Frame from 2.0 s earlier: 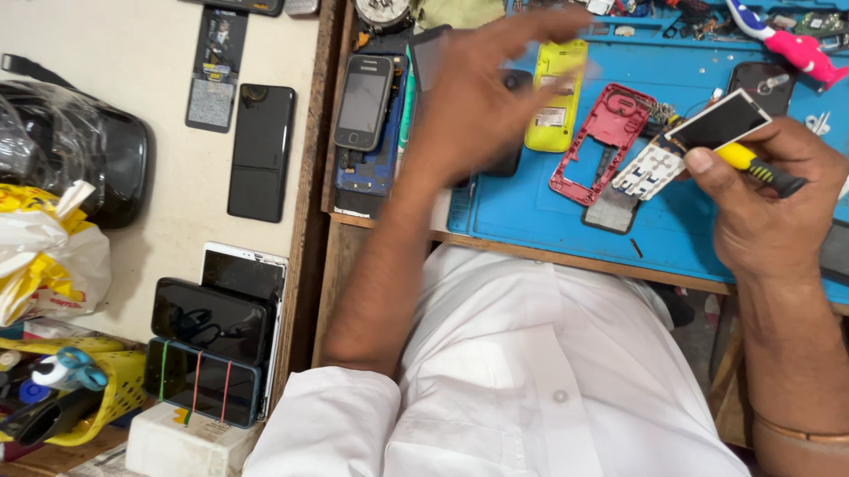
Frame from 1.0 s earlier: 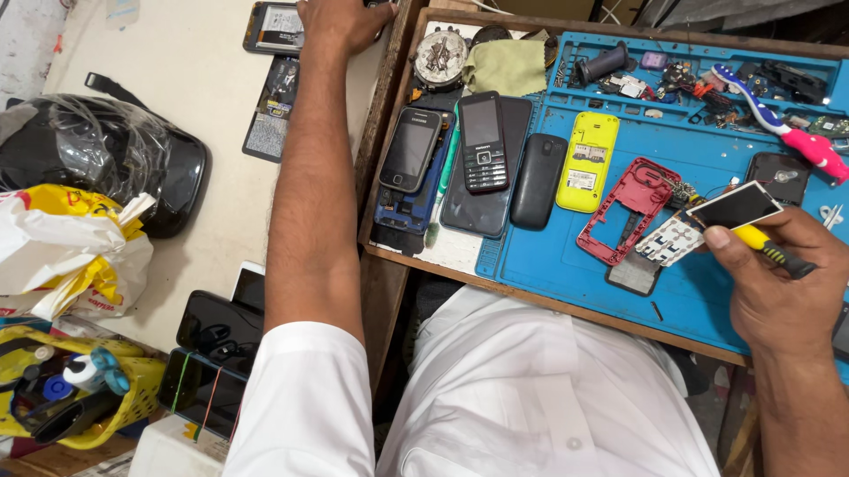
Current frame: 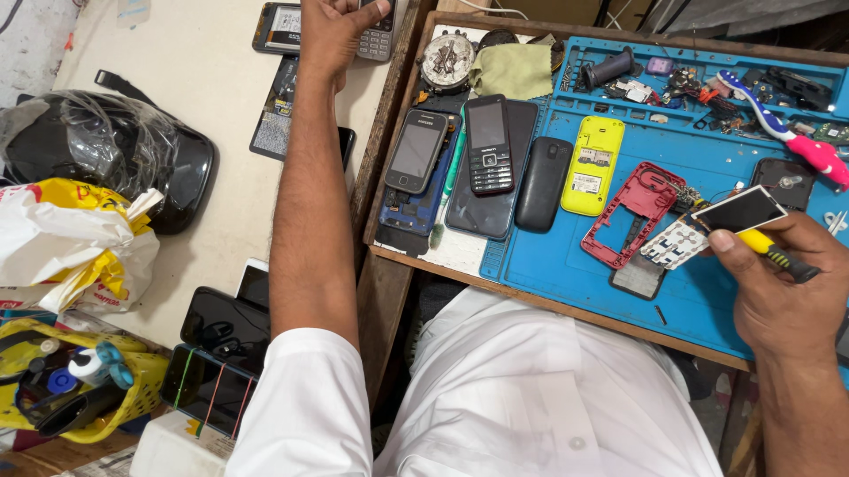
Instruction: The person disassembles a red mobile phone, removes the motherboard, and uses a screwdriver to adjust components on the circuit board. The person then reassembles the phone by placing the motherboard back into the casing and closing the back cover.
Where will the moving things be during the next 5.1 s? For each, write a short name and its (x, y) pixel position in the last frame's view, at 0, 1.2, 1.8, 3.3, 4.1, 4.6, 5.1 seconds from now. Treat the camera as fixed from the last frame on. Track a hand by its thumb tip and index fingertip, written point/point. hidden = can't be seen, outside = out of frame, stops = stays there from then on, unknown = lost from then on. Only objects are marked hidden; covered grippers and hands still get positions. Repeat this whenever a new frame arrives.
phone motherboard with screen: (708, 227) (711, 231) (711, 229) (721, 230) (725, 218) (698, 232) (685, 221)
yellow and black screwdriver: (755, 240) (758, 245) (757, 243) (770, 245) (775, 234) (748, 240) (748, 242)
silver keypad phone: (377, 29) (378, 37) (380, 23) (359, 35) stops
left hand: (383, 12)/(363, 5) (386, 46)/outside (386, 33)/(367, 4) outside/(297, 3) (690, 232)/(709, 192) (679, 241)/(686, 217) (663, 216)/(671, 196)
right hand: (715, 238)/(729, 236) (720, 240)/(733, 232) (719, 238)/(732, 235) (732, 241)/(742, 231) (742, 237)/(747, 223) (716, 242)/(721, 226) (718, 247)/(723, 226)

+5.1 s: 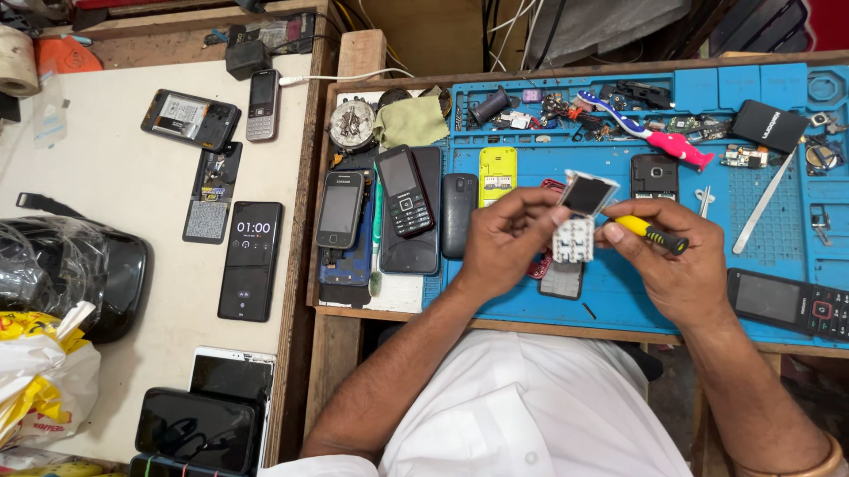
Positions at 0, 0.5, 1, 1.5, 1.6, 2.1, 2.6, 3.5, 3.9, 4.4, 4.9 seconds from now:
phone motherboard with screen: (580, 217) (573, 205) (585, 210) (569, 206) (556, 200) (517, 192) (500, 197) (574, 227) (580, 235) (576, 212) (612, 208)
yellow and black screwdriver: (633, 225) (617, 233) (627, 237) (625, 235) (627, 229) (613, 216) (609, 199) (607, 236) stops
left hand: (559, 218)/(562, 198) (549, 203)/(552, 190) (565, 211)/(570, 186) (553, 201)/(552, 181) (544, 192)/(545, 173) (504, 173)/(517, 166) (498, 172)/(508, 169) (572, 217)/(586, 197) (575, 220)/(594, 199) (565, 213)/(580, 192) (610, 274)/(606, 193)
right hand: (613, 234)/(613, 215) (601, 242)/(601, 226) (601, 240)/(602, 233) (596, 240)/(598, 230) (596, 233)/(608, 222) (595, 235)/(607, 214) (614, 247)/(620, 226) (627, 224)/(623, 210) (623, 226)/(620, 216) (621, 224)/(626, 219) (604, 246)/(621, 213)

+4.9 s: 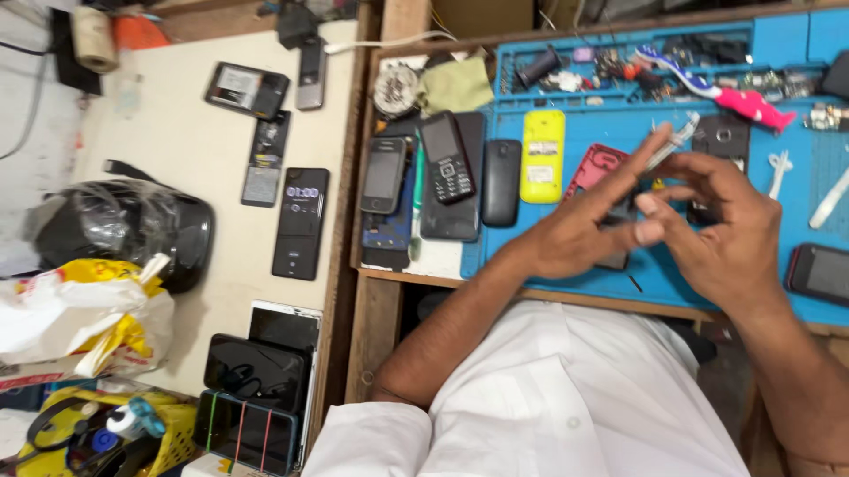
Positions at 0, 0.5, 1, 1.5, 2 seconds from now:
phone motherboard with screen: (659, 158) (650, 163) (644, 184) (679, 174) (702, 179)
left hand: (655, 234)/(653, 141) (628, 185)/(633, 141) (616, 189)/(611, 153) (593, 149)/(593, 132) (629, 205)/(604, 138)
right hand: (649, 203)/(671, 163) (670, 173)/(668, 160) (670, 189)/(669, 172) (709, 173)/(712, 177) (754, 175)/(735, 187)

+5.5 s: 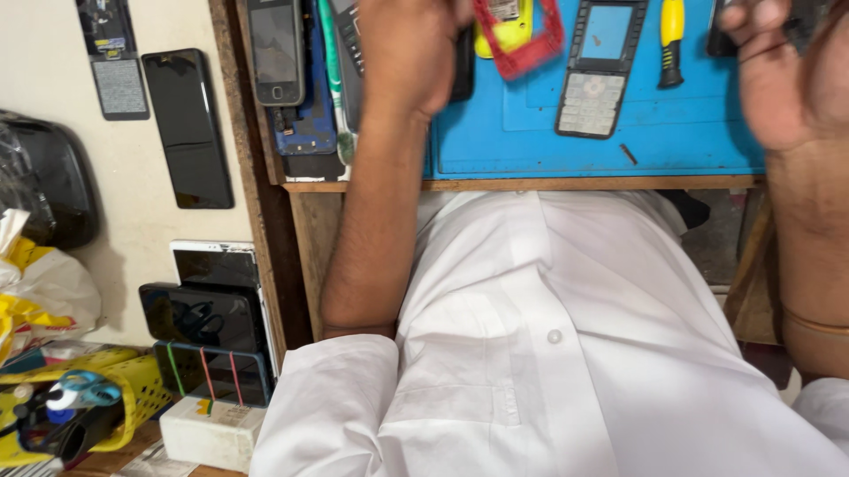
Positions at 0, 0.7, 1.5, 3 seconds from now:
phone motherboard with screen: (803, 16) (736, 25) (615, 35) (624, 44)
red phone casing: (520, 27) (602, 64) (599, 62) (618, 57)
left hand: outside outside/(605, 0) outside/(585, 12) outside/(590, 7)
right hand: outside/(726, 4) outside/(732, 8) (587, 94)/(612, 58) (607, 77)/(669, 20)

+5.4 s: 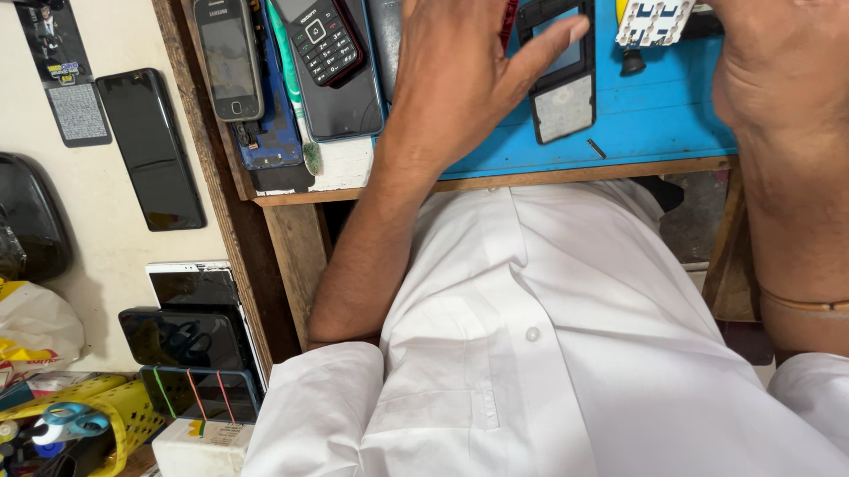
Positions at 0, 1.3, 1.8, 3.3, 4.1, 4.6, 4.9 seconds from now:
phone motherboard with screen: (657, 16) (592, 39) (605, 20) (603, 47) (605, 33) (576, 26) (576, 22)
black phone front casing with keypad: (558, 69) (602, 43) (611, 25) (598, 40) (602, 26) (576, 18) (576, 14)
left hand: (572, 27)/outside outside outside (571, 21)/(561, 39) (588, 37)/(592, 2) (562, 15)/(568, 1) (556, 13)/outside
right hand: outside/(706, 32) (585, 74)/(604, 12) (609, 67)/(640, 21) (647, 14)/(660, 12) outside/(689, 9) (632, 4)/outside (613, 19)/outside

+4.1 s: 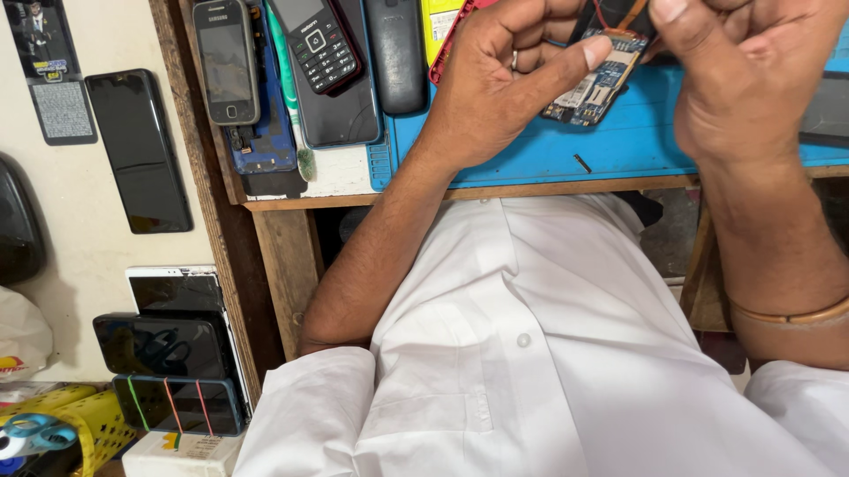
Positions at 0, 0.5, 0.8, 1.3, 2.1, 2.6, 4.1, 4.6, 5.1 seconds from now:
phone motherboard with screen: (608, 50) (582, 41) (582, 38) (601, 21) (605, 43) (607, 55) (630, 70) (635, 74) (646, 81)
red phone casing: (454, 33) (454, 33) (454, 33) (454, 33) (454, 33) (454, 33) (542, 39) (567, 39) (631, 57)
black phone front casing with keypad: (608, 42) (584, 34) (583, 30) (605, 11) (605, 33) (604, 45) (628, 60) (634, 64) (660, 77)
left hand: (593, 53)/(598, 20) (570, 30)/(575, 17) (564, 28)/(572, 13) (588, 38)/outside (610, 72)/(614, 29) (603, 57)/(611, 19) (532, 8)/(515, 2) (554, 31)/(539, 30) (610, 69)/(605, 45)
right hand: (672, 7)/(685, 33) (635, 24)/(648, 14) (616, 37)/(636, 18) (624, 35)/outside (632, 30)/(644, 11) (692, 4)/outside outside (665, 6)/outside outside/(698, 9)

